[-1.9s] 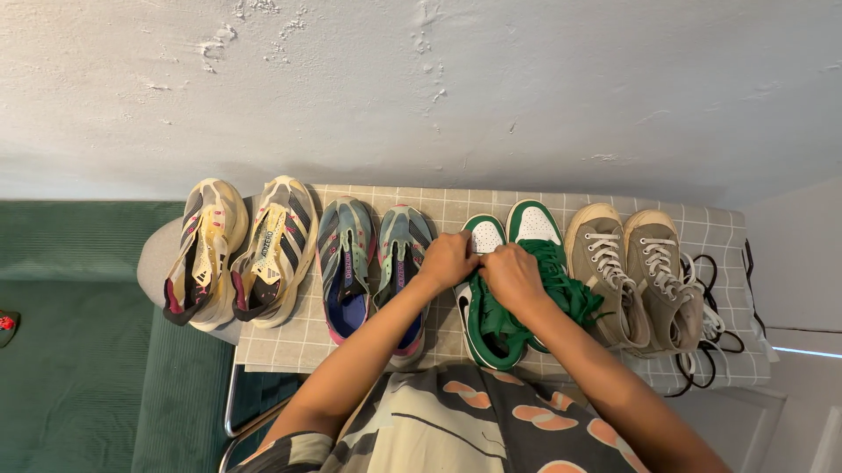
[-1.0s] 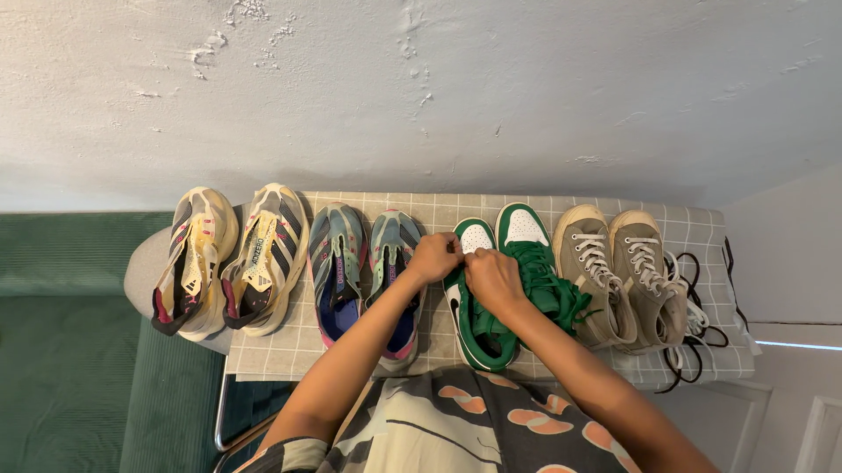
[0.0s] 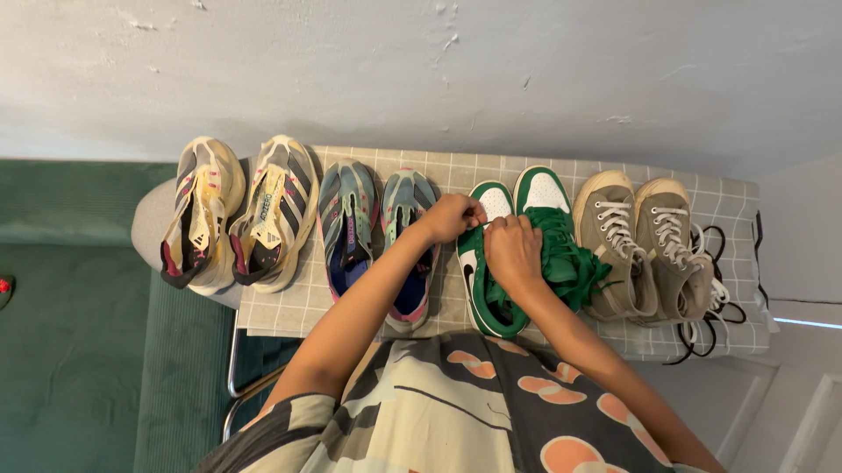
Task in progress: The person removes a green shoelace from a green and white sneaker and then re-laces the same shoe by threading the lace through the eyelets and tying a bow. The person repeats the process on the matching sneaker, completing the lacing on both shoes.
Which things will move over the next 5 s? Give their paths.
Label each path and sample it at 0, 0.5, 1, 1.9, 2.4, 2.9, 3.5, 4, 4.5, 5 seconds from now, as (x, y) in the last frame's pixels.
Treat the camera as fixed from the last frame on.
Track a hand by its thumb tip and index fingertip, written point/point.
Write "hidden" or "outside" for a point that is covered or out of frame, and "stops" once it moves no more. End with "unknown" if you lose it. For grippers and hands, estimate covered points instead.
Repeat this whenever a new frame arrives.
green shoelace: (484, 236) (487, 232) (512, 249) (497, 245) (504, 248) (580, 161) (484, 134) (488, 157) (473, 147) (478, 178)
left hand: (471, 221)/(481, 219) (468, 223)/(484, 220) (488, 223)/(486, 217) (491, 246)/(474, 250) (489, 258)/(491, 220) (503, 171)/(503, 185) (468, 137)/(470, 159) (488, 114)/(493, 140) (464, 89)/(477, 110) (477, 121)/(483, 144)
right hand: (489, 232)/(495, 232) (495, 240)/(502, 235) (521, 236)/(526, 229) (499, 259)/(507, 265) (505, 244)/(508, 258) (678, 160)/(683, 199) (643, 140)/(661, 121) (486, 186)/(484, 200) (495, 237)/(503, 214) (488, 229)/(499, 244)

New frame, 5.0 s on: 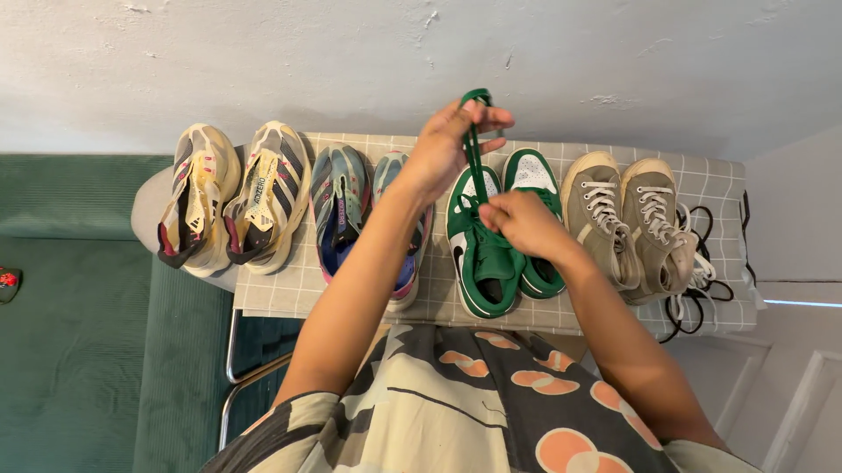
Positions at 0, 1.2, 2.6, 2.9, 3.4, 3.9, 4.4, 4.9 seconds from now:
green shoelace: (475, 160) (549, 194) (559, 237) (574, 225) (568, 220) (562, 220) (599, 204) (592, 233)
left hand: (472, 101)/(479, 125) (485, 173)/(494, 148) (493, 213)/(493, 205) (499, 215)/(499, 209) (502, 217)/(500, 214) (502, 223)/(506, 216) (509, 206)/(507, 213) (530, 218)/(525, 212)
right hand: (486, 213)/(497, 229) (579, 155)/(573, 177) (600, 188)/(627, 175) (506, 227)/(511, 206) (525, 227)/(529, 234) (602, 229)/(601, 237) (722, 210)/(730, 246) (673, 243)/(685, 264)

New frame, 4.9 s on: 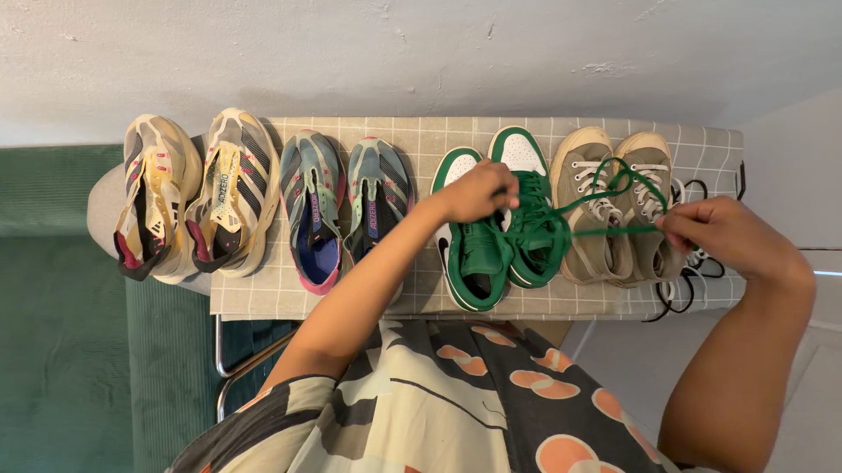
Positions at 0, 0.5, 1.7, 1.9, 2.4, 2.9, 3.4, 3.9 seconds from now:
green shoelace: (579, 217) (540, 149) (466, 173) (445, 173) (480, 126) (491, 166) (466, 143) (480, 161)
left hand: (515, 204)/(510, 198) (504, 137)/(504, 154) (385, 119)/(400, 117) (432, 132)/(449, 169) (435, 179)/(438, 203) (456, 141)/(476, 136) (415, 102)/(445, 95) (440, 124)/(466, 112)
right hand: (661, 224)/(673, 245) (527, 181)/(536, 136) (431, 145)/(440, 163) (431, 155)/(439, 168) (508, 90)/(508, 106) (486, 135)/(487, 126) (475, 154)/(469, 142) (439, 149)/(444, 120)

